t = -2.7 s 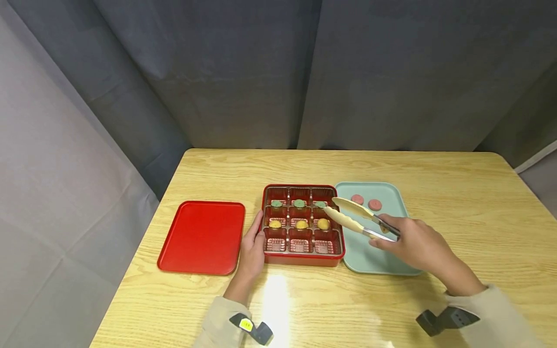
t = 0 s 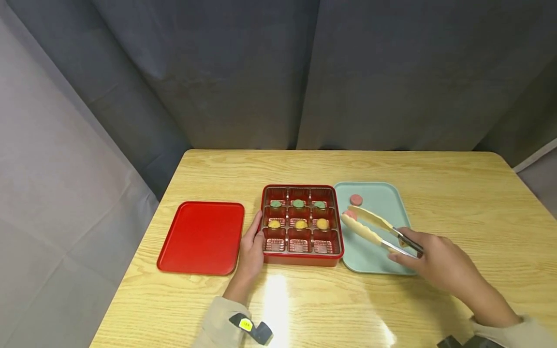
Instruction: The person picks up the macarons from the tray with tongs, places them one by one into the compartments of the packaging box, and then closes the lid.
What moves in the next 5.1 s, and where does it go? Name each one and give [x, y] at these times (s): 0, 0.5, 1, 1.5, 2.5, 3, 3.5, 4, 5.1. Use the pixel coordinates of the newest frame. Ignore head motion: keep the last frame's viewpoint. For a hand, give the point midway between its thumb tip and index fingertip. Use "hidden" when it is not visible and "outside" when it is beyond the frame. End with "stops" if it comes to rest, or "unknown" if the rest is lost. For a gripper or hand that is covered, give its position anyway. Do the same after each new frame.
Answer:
metal tongs with cream tips: [392, 239] [372, 256] [371, 256] [385, 237] [393, 224] [391, 222] [388, 224] [387, 226] [362, 248]
pink macaron: [351, 215] [328, 237] [324, 248] stops
pink macaron: [356, 199] [356, 199] [356, 199] [356, 199] [356, 199] [355, 199] [352, 200] [348, 200] [317, 222]
right hand: [396, 240] [378, 257] [377, 257] [390, 238] [396, 224] [394, 224] [392, 225] [391, 226] [367, 244]

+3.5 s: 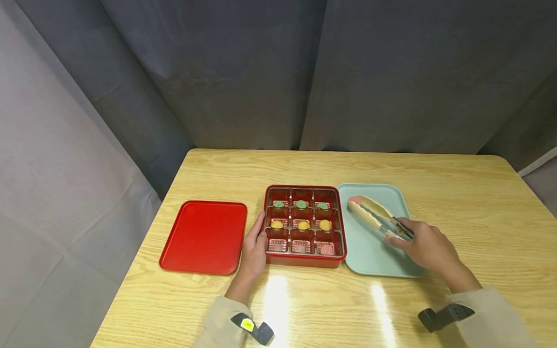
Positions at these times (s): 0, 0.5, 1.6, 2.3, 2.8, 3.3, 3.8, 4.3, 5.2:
metal tongs with cream tips: [392, 226] [391, 228] [365, 250] [355, 255] [374, 239] [413, 232] [452, 230] [459, 230] [461, 229]
pink macaron: [355, 201] [351, 201] [320, 223] [302, 248] stops
right hand: [396, 227] [394, 229] [370, 246] [362, 254] [380, 240] [417, 231] [451, 229] [458, 227] [464, 228]

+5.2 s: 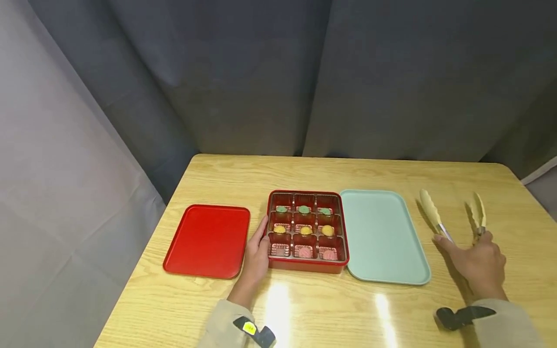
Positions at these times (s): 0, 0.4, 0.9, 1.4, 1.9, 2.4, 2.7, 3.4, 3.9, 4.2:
red square box lid: [208, 241] [208, 241] [208, 241] [208, 241] [209, 240] [205, 235] [205, 231] [207, 218] [232, 192] [262, 179]
left hand: [276, 223] [273, 222] [206, 225] [190, 252] [191, 252] [181, 239] [180, 233] [179, 219] [203, 193] [230, 177]
right hand: [467, 234] [453, 221] [289, 274] [242, 269] [239, 261] [234, 250] [232, 248] [236, 235] [267, 212] [298, 204]

